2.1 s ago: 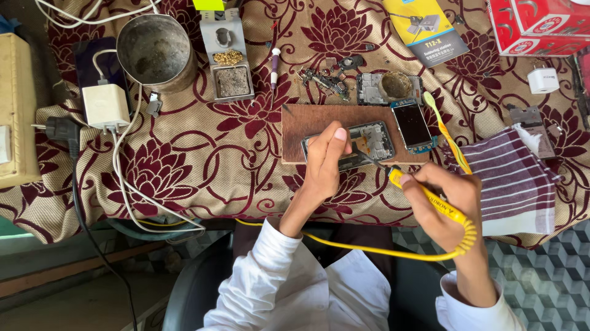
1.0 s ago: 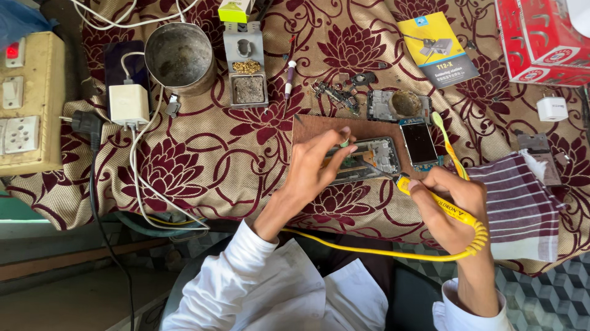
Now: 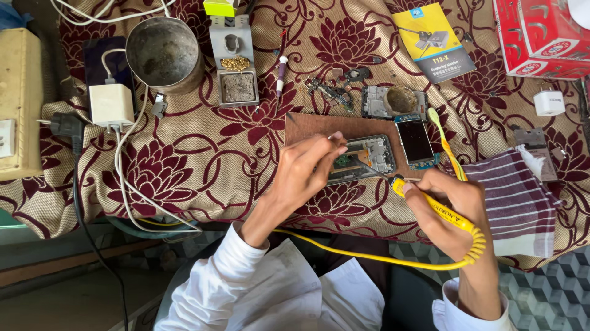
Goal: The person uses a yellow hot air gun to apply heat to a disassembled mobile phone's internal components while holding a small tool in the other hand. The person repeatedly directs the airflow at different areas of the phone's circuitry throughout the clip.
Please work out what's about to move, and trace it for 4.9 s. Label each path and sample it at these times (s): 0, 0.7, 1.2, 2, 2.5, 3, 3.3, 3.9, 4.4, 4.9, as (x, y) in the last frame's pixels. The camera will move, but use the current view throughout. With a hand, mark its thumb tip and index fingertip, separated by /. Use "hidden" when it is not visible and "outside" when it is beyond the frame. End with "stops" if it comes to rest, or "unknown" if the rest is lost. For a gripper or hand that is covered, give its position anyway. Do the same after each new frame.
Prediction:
yellow soldering iron: (429, 201) (435, 200) (428, 200) (427, 161) (424, 166) (427, 167) (428, 167) (440, 185) (440, 179) (440, 169)
left hand: (342, 150)/(331, 151) (344, 152)/(339, 148) (341, 153)/(344, 141) stops
right hand: (409, 190)/(422, 200) (418, 184)/(429, 198) (411, 185)/(421, 198) (409, 155)/(420, 169) (402, 163)/(420, 175) (400, 167)/(420, 174) (407, 161)/(419, 172) (425, 175)/(429, 187) (420, 168)/(429, 185) (421, 161)/(431, 175)

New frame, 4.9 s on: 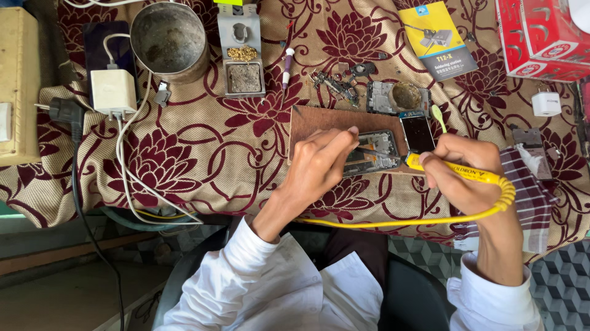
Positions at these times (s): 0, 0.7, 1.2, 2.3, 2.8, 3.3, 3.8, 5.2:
yellow soldering iron: (446, 168) (472, 130) (465, 126) (448, 192) (444, 190) (444, 181) (446, 180) (437, 183)
right hand: (427, 160)/(437, 174) (459, 115)/(461, 128) (451, 112)/(454, 125) (435, 180)/(438, 190) (429, 178)/(433, 191) (425, 172)/(433, 187) (428, 172)/(436, 186) (416, 175)/(426, 187)

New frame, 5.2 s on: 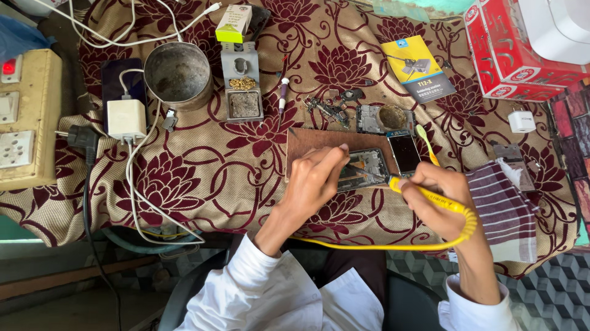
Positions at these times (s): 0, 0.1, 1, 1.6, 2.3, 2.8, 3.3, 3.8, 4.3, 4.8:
yellow soldering iron: (424, 194) (429, 190) (435, 198) (430, 199) (428, 197) (426, 195) (417, 197) (422, 196) (421, 194) (431, 207)
right hand: (404, 187)/(414, 198) (411, 180)/(419, 195) (422, 185)/(423, 200) (415, 188)/(420, 203) (411, 187)/(418, 201) (409, 184)/(417, 201) (399, 189)/(410, 202) (407, 184)/(413, 198) (405, 184)/(413, 196) (415, 194)/(422, 207)

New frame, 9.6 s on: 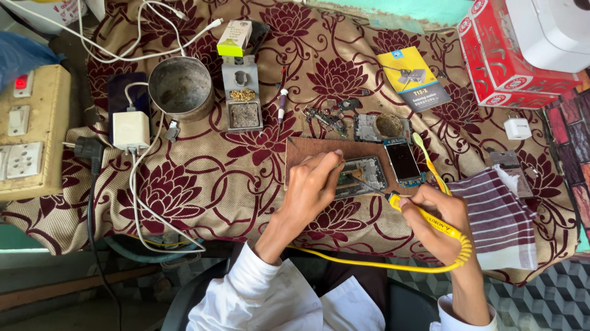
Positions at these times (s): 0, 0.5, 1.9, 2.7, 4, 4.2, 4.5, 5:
yellow soldering iron: (420, 214) (421, 218) (419, 214) (408, 183) (421, 201) (418, 197) (414, 199) (418, 195)
right hand: (404, 204)/(414, 214) (402, 206)/(413, 218) (402, 202)/(409, 215) (389, 177)/(402, 184) (402, 192)/(411, 204) (400, 190)/(410, 202) (393, 193)/(407, 202) (396, 189)/(408, 199)

